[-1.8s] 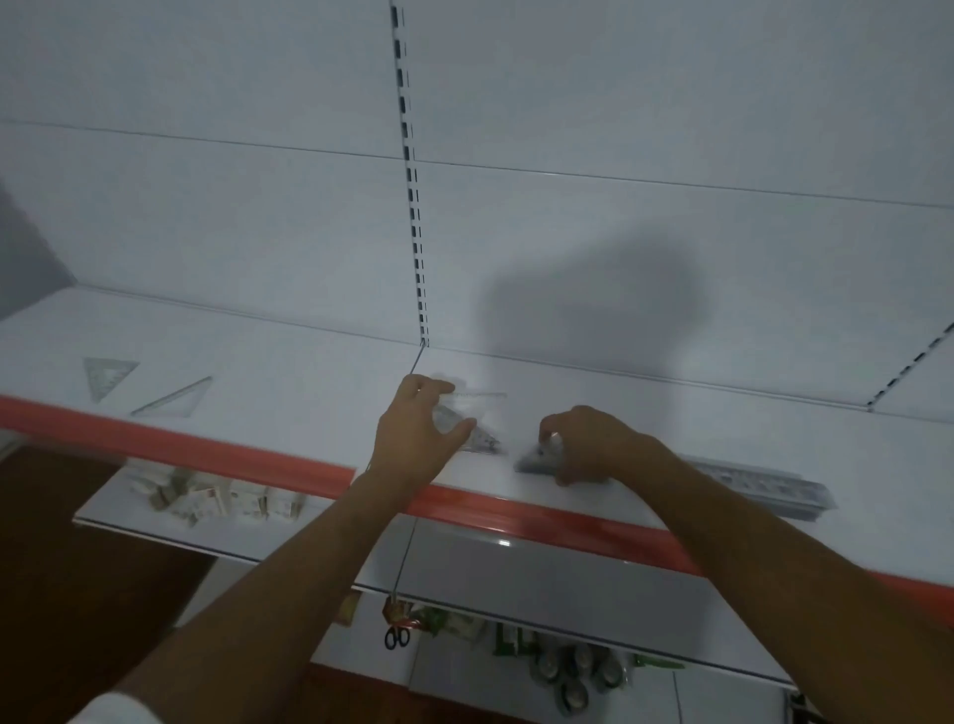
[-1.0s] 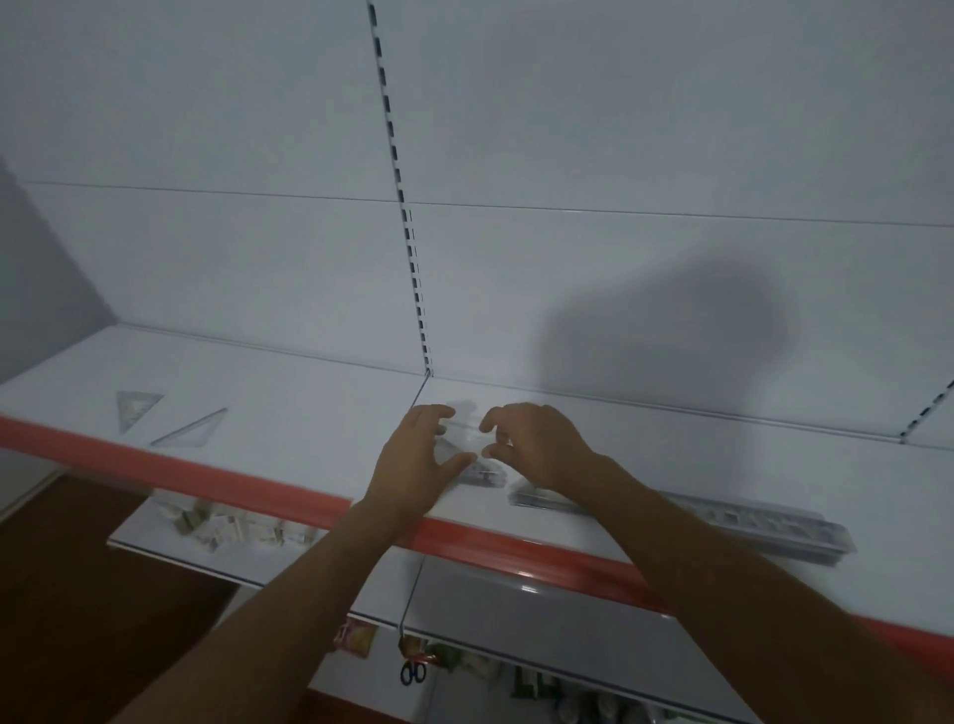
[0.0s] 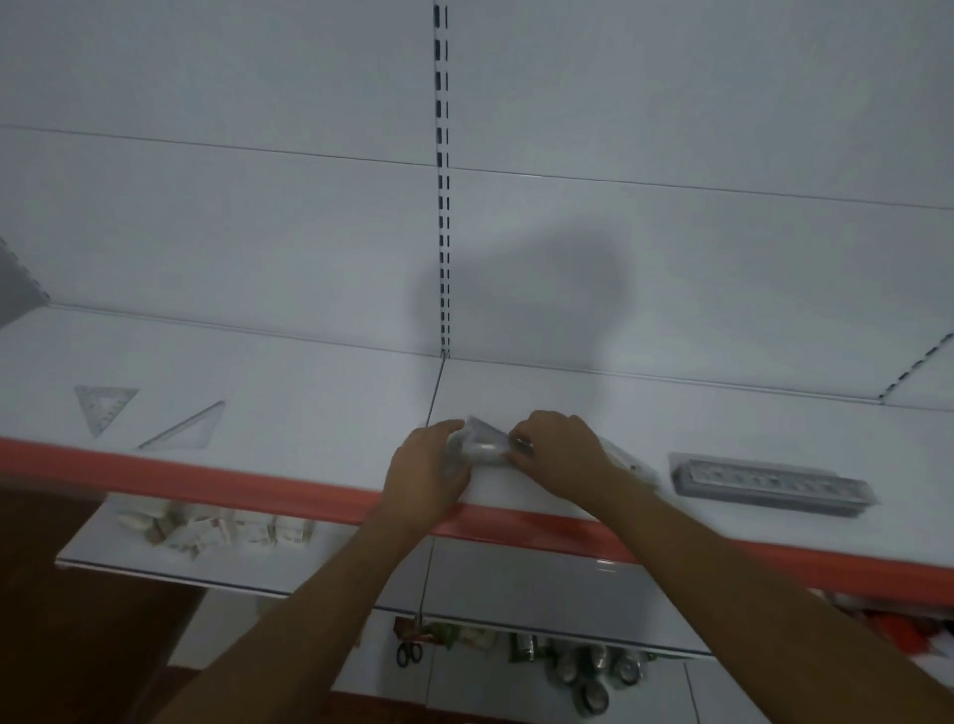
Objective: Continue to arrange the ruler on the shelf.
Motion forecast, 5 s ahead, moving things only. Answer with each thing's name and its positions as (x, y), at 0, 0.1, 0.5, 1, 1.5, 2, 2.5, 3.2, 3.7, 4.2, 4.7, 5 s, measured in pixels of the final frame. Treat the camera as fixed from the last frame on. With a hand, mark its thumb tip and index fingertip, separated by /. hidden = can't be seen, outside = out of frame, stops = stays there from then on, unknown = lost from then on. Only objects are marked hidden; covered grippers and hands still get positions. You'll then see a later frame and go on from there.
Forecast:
stack of long set squares: (484, 448) (486, 447) (480, 445) (477, 444) (466, 441) (466, 441) (466, 441) (466, 441) (466, 441) (466, 441) (479, 443) (481, 444)
stack of small set squares: (632, 467) (632, 467) (632, 467) (632, 467) (632, 467) (632, 467) (632, 467) (632, 467) (612, 468) (611, 467) (619, 468) (619, 468)
left hand: (465, 464)/(467, 443) (466, 466)/(463, 433) (457, 462)/(446, 458) (459, 470)/(439, 449) (669, 455)/(639, 397) (723, 506)/(707, 456) (703, 469)/(701, 466) (720, 438)/(697, 408) (589, 488)/(566, 452) (581, 479)/(568, 446) (449, 479)/(430, 453) (439, 460)/(431, 458)
right hand: (504, 445)/(512, 437) (502, 456)/(509, 424) (517, 468)/(519, 447) (524, 467)/(528, 444) (754, 403)/(768, 408) (827, 453)/(824, 468) (797, 460)/(793, 462) (769, 418)/(769, 422) (626, 494)/(620, 436) (630, 489)/(619, 436) (512, 473)/(521, 442) (529, 453)/(521, 443)

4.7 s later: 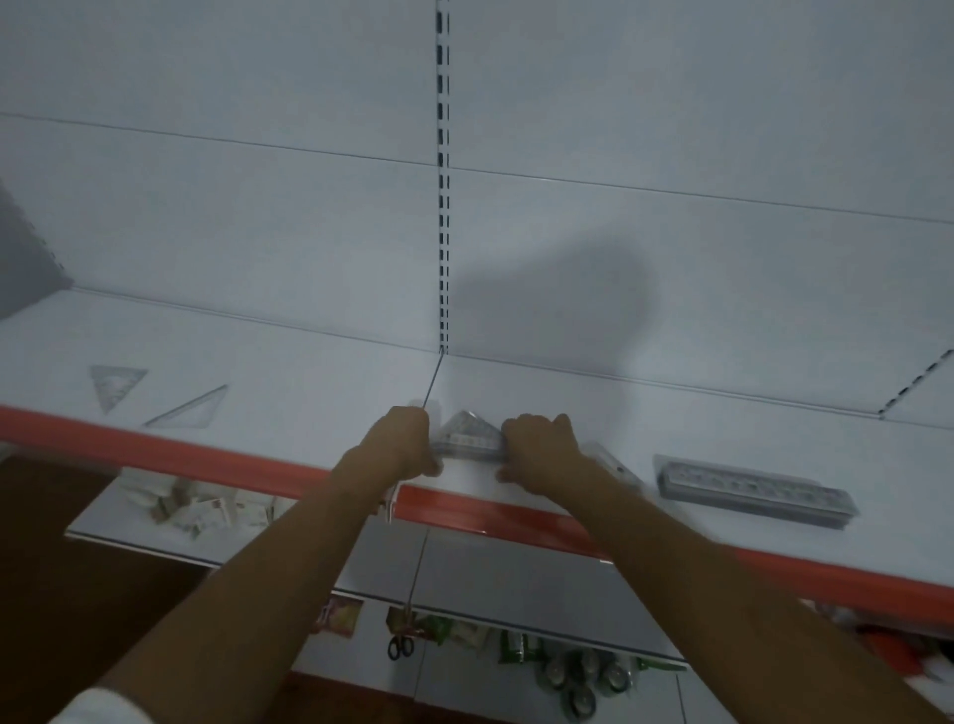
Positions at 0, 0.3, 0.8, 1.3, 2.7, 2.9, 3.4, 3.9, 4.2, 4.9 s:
clear narrow set square: (194, 409) (194, 409) (194, 409) (194, 409) hidden hidden (196, 400) (161, 386) (154, 393) (157, 382)
left hand: (435, 469)/(419, 443) (428, 451)/(421, 449) (290, 479)/(270, 467) outside (32, 358)/(45, 334) (76, 372)/(94, 333) (99, 401)/(115, 361) (103, 403)/(116, 359) (105, 400)/(115, 364) (95, 393)/(120, 376)
right hand: (498, 467)/(510, 437) (516, 448)/(509, 439) (287, 452)/(296, 419) outside (36, 328)/(82, 318) (99, 346)/(151, 331) (153, 404)/(215, 401) (126, 402)/(180, 384) (128, 389)/(168, 388) (138, 372)/(173, 393)

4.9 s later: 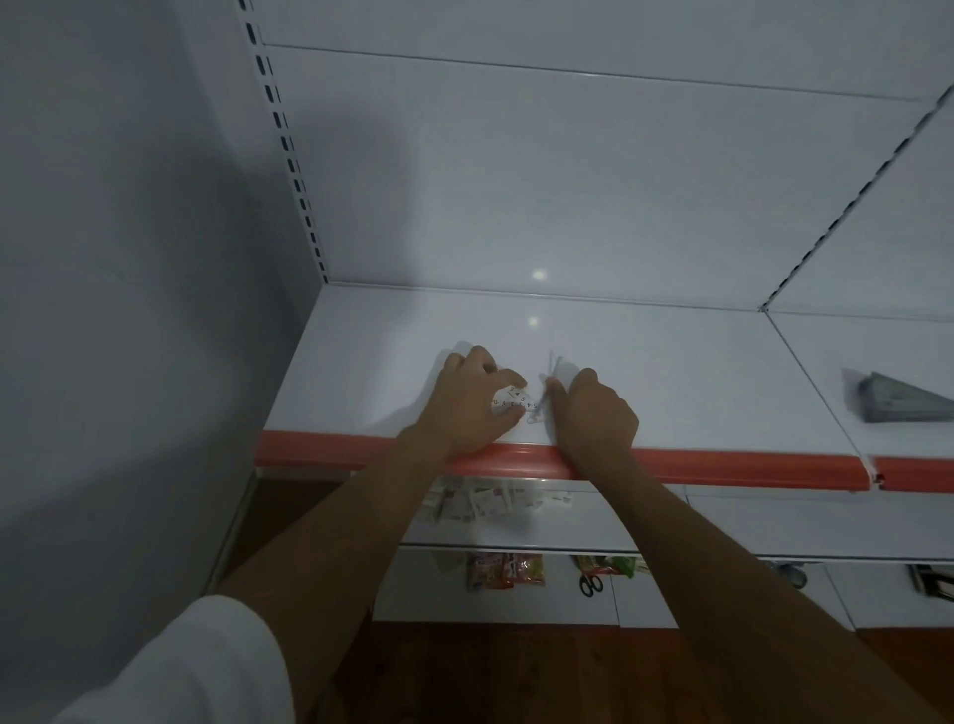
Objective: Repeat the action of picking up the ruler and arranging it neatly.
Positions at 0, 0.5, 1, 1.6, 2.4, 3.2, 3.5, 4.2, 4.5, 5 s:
clear 45-degree set square: (511, 400) (511, 392) (511, 391) hidden hidden hidden hidden (492, 386) (550, 370) (685, 366)
clear narrow set square: (558, 381) (569, 396) (537, 407) (553, 391) (548, 393) (544, 393) (545, 392) (556, 369) (614, 367) (759, 408)
left hand: (521, 403)/(522, 379) (520, 389)/(503, 376) (523, 391)/(508, 374) (521, 385)/(501, 370) (493, 377)/(505, 360) (515, 376)/(503, 371) (515, 376)/(503, 368) (472, 343)/(479, 319) (559, 301)/(557, 296) (714, 349)/(722, 362)
right hand: (556, 374)/(582, 391) (570, 381)/(577, 386) (542, 383)/(533, 382) (573, 376)/(569, 388) (566, 378)/(565, 385) (563, 378)/(563, 385) (565, 377)/(565, 385) (571, 370)/(563, 379) (588, 346)/(567, 355) (704, 364)/(689, 375)

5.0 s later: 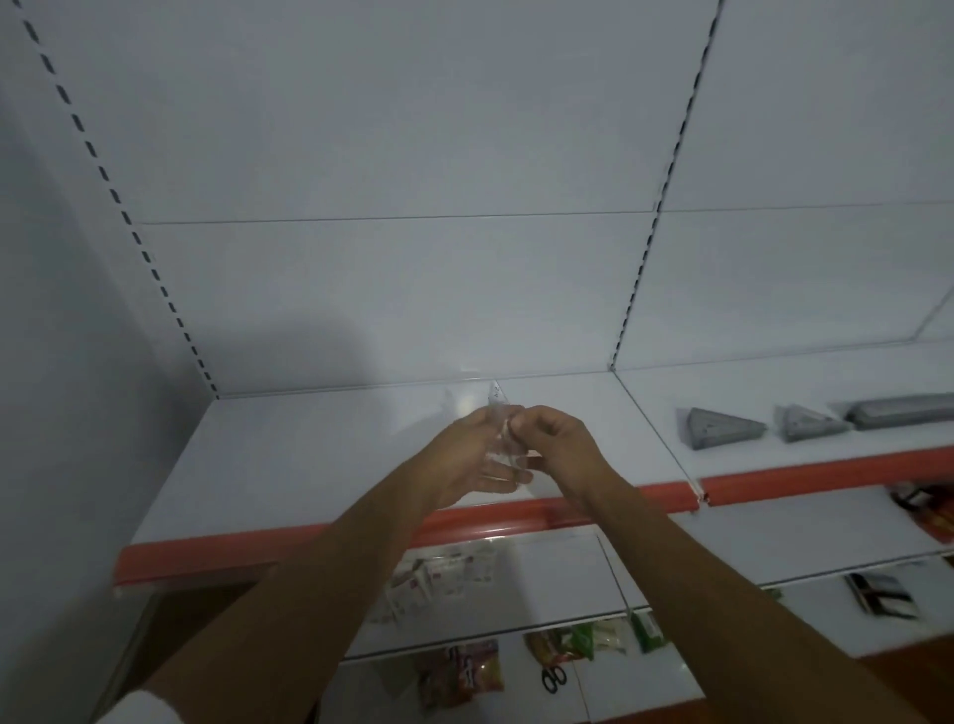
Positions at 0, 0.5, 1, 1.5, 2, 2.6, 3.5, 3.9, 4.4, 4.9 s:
clear 45-degree set square: (496, 425) (586, 370) (875, 469) outside outside outside (847, 413) (829, 414) stops
clear narrow set square: (508, 448) (644, 410) (945, 560) outside outside outside (886, 402) (877, 406) (859, 395) (862, 393)
left hand: (510, 408)/(526, 417) (600, 411)/(608, 393) (896, 480)/(885, 482) outside outside outside (857, 420)/(818, 391) (835, 417)/(795, 394) (828, 414)/(797, 399) (838, 434)/(809, 389)
right hand: (515, 421)/(509, 432) (641, 409)/(653, 409) (929, 559)/outside outside outside outside (898, 398)/(880, 378) (894, 399)/(873, 385) (870, 385)/(855, 366) (873, 381)/(857, 363)

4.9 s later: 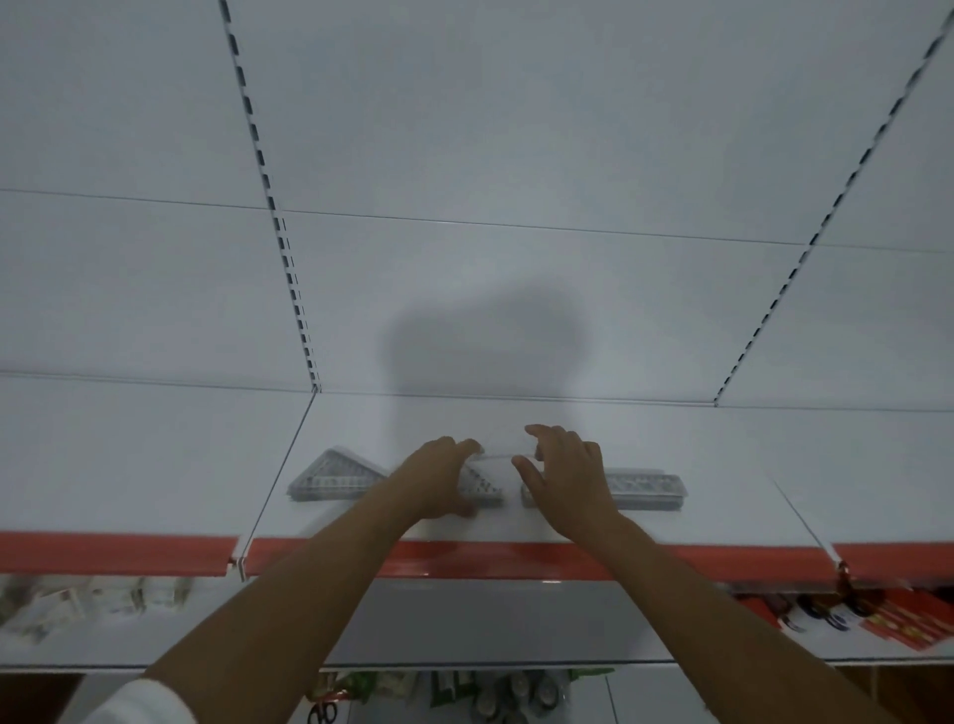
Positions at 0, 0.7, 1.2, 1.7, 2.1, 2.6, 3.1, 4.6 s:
clear narrow set square: (511, 463) (502, 475) (487, 488) (492, 489) (470, 476) (334, 473) (337, 469) hidden
stack of small set squares: (483, 496) (483, 496) (483, 496) (471, 490) (459, 490) (459, 490) (459, 490) (466, 487)
left hand: (475, 510)/(480, 447) (478, 511)/(472, 451) (451, 504)/(448, 457) (435, 491)/(447, 461) (456, 483)/(442, 428) (299, 504)/(285, 475) (288, 489)/(287, 491) (428, 487)/(419, 475)
right hand: (518, 450)/(527, 425) (509, 464)/(519, 438) (481, 496)/(492, 486) (483, 497)/(493, 476) (462, 487)/(480, 447) (353, 493)/(373, 471) (367, 489)/(377, 465) (501, 486)/(488, 464)

